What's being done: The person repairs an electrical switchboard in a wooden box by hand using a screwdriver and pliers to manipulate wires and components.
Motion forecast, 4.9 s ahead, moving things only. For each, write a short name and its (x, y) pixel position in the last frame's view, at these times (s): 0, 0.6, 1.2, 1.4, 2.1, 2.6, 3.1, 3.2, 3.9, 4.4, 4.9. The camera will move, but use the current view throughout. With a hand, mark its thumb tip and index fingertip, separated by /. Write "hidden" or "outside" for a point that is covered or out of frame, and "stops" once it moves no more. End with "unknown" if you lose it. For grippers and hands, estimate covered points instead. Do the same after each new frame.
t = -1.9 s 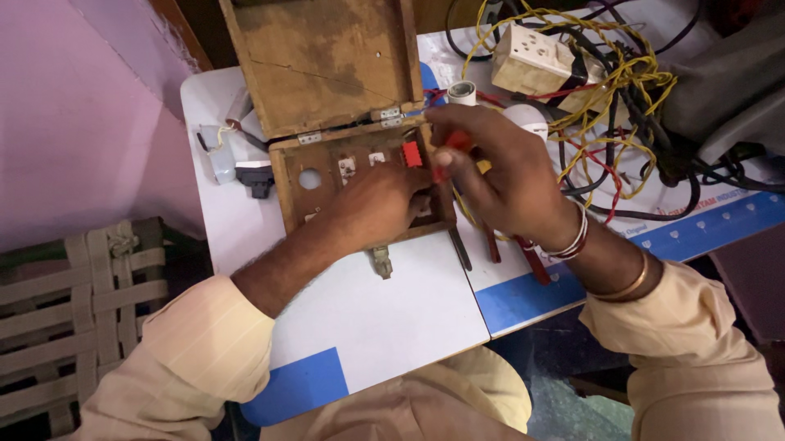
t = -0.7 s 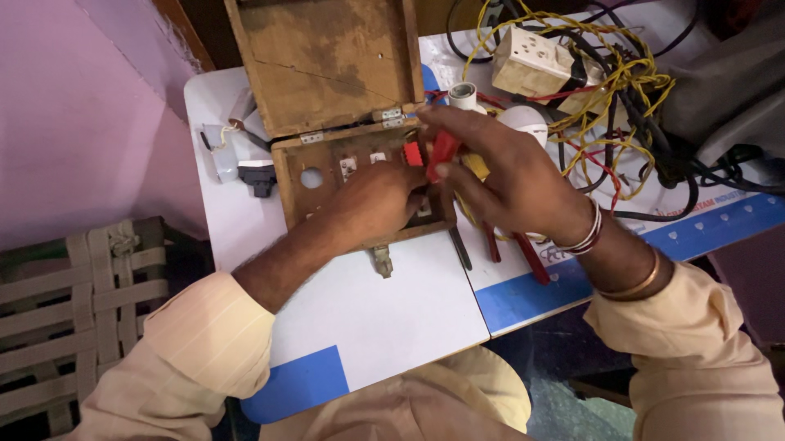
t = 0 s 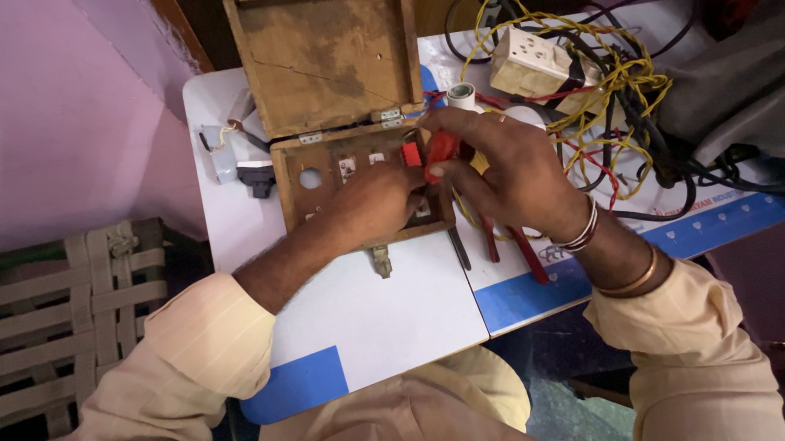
red-handled screwdriver: (438, 157) (444, 119) (433, 121) (400, 131) (312, 111) (325, 116) (317, 116) (314, 115) (318, 118) (327, 119) (328, 118)
left hand: (418, 204)/(428, 185) (412, 174)/(408, 156) (370, 190)/(366, 152) (403, 171)/(405, 163) (336, 141)/(338, 141) (345, 148)/(344, 140) (339, 148)/(339, 143) (338, 148)/(338, 143) (340, 150)/(338, 145) (344, 149)/(343, 145) (346, 151)/(344, 143)
right hand: (440, 171)/(432, 119) (449, 120)/(473, 54) (453, 66)/(444, 46) (433, 80)/(425, 57) (400, 160)/(384, 146) (402, 173)/(378, 161) (407, 110)/(393, 110) (409, 112)/(400, 108) (400, 136)/(398, 130) (394, 165)/(382, 157) (395, 176)/(379, 163)

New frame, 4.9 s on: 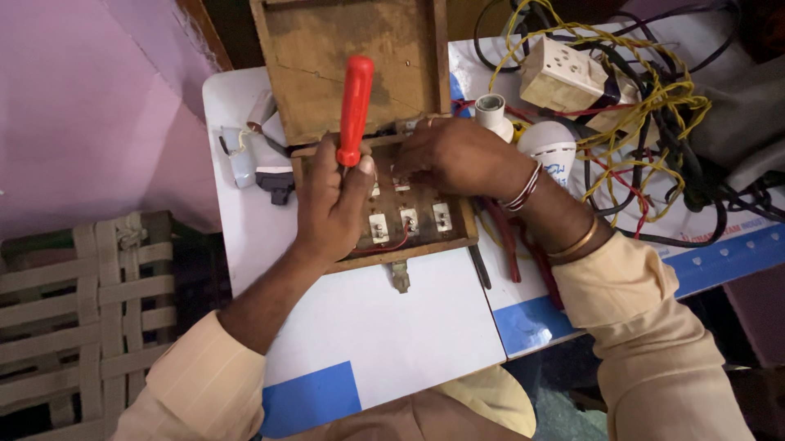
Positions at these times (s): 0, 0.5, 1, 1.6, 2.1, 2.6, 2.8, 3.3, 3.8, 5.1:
right hand: (416, 187)/(400, 173) (408, 177)/(401, 169) (404, 171)/(394, 164) (411, 180)/(397, 172) (427, 162)/(415, 160) (416, 170)/(422, 164) (410, 167)/(415, 161) (413, 184)/(397, 160) (420, 184)/(426, 177) (383, 183)/(381, 169)

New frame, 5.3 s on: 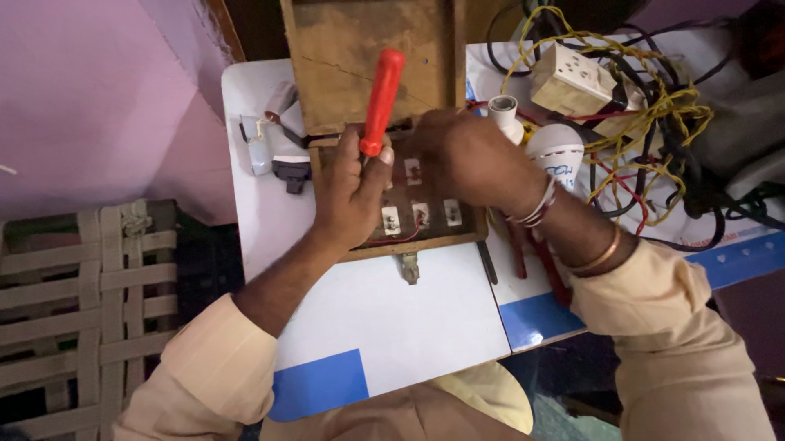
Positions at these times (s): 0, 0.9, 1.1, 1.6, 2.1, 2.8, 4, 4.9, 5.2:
right hand: (418, 184)/(404, 155) (426, 168)/(418, 161) (423, 168)/(420, 162) (422, 168)/(417, 156) (415, 165)/(416, 155) (413, 167)/(423, 154) (430, 164)/(426, 156) (429, 179)/(409, 175) (428, 179)/(409, 173)

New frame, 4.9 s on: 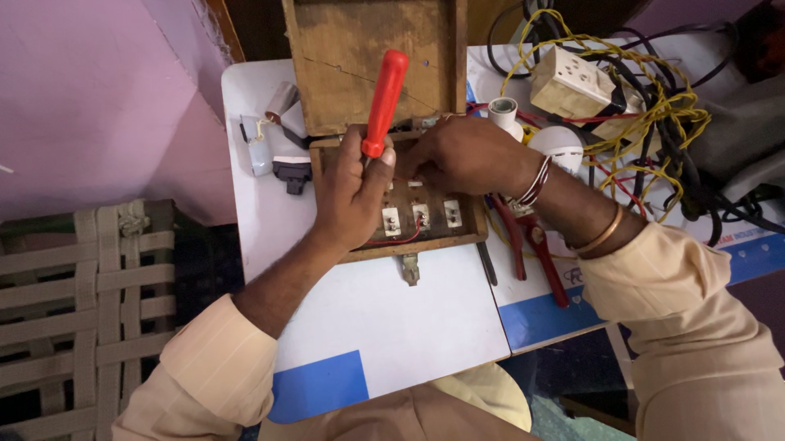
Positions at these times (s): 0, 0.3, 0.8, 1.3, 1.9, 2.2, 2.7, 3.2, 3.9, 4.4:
red-handled screwdriver: (380, 119) (380, 119) (380, 120) (380, 119) (383, 119) (385, 119) (483, 147) (493, 219) (485, 217) (533, 220)
left hand: (391, 152)/(386, 148) (391, 152)/(387, 151) (391, 153)/(387, 151) (391, 154)/(388, 149) (394, 151)/(391, 151) (394, 152)/(391, 150) (435, 193)/(430, 154) (414, 179)/(434, 145) (412, 168)/(432, 152) (421, 153)/(435, 155)
right hand: (428, 180)/(409, 176) (428, 180)/(409, 175) (422, 183)/(407, 176) (427, 176)/(401, 163) (443, 170)/(433, 167) (440, 159)/(435, 157) (482, 162)/(508, 115) (487, 230)/(496, 207) (474, 230)/(480, 202) (525, 231)/(559, 209)

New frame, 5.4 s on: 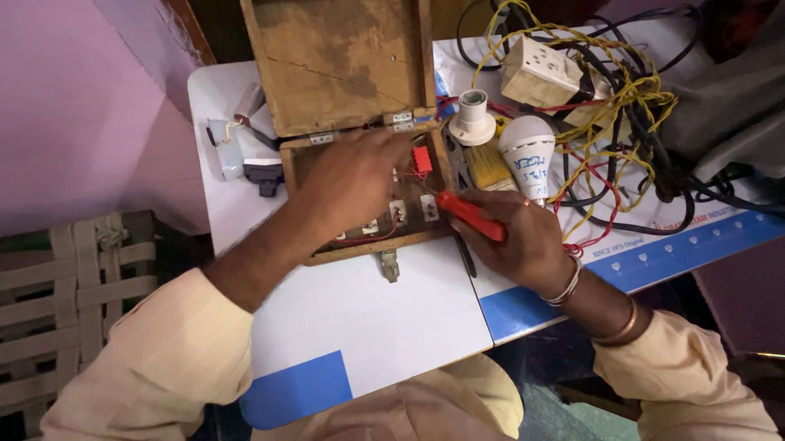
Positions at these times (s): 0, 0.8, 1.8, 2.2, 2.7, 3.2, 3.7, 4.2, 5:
red-handled screwdriver: (464, 212) (449, 226) (514, 214) (530, 205) (471, 130) (362, 124) (368, 130) (371, 132) (465, 99)
left hand: (384, 178)/(398, 160) (373, 206)/(387, 194) (415, 197)/(414, 198) (419, 189)/(419, 179) (428, 137)/(425, 122) (331, 126)/(324, 115) (336, 132)/(330, 124) (338, 134)/(334, 124) (330, 195)/(329, 182)
right hand: (453, 225)/(477, 202) (448, 232)/(461, 222) (504, 225)/(545, 209) (519, 210)/(571, 196) (466, 143)/(502, 103) (419, 206)/(414, 190) (412, 206)/(404, 181) (417, 173)/(427, 150) (493, 88)/(487, 77)

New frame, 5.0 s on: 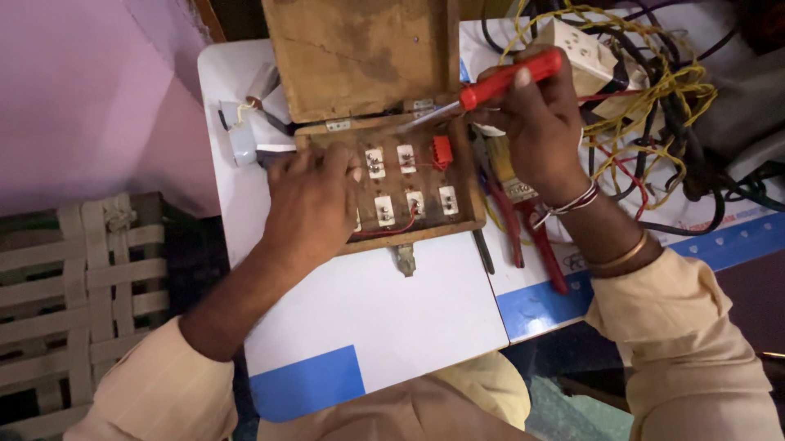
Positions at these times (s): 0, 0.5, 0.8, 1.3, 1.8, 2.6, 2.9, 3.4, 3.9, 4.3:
red-handled screwdriver: (494, 86) (488, 100) (485, 107) (479, 112) (494, 103) (472, 132) (471, 130) (472, 132) (534, 94) (541, 71)
left hand: (349, 183)/(348, 169) (355, 184)/(356, 168) (352, 186)/(353, 173) (353, 184)/(354, 172) (353, 183)/(354, 167) (396, 168)/(401, 147) (398, 165)/(399, 148) (397, 167)/(398, 149) (390, 136)/(388, 126) (403, 108)/(407, 109)
right hand: (525, 74)/(518, 64) (517, 86)/(511, 73) (503, 99)/(509, 86) (494, 101)/(499, 81) (512, 94)/(523, 67) (480, 135)/(490, 100) (480, 133)/(489, 100) (479, 137)/(483, 105) (553, 90)/(581, 59) (504, 99)/(490, 84)

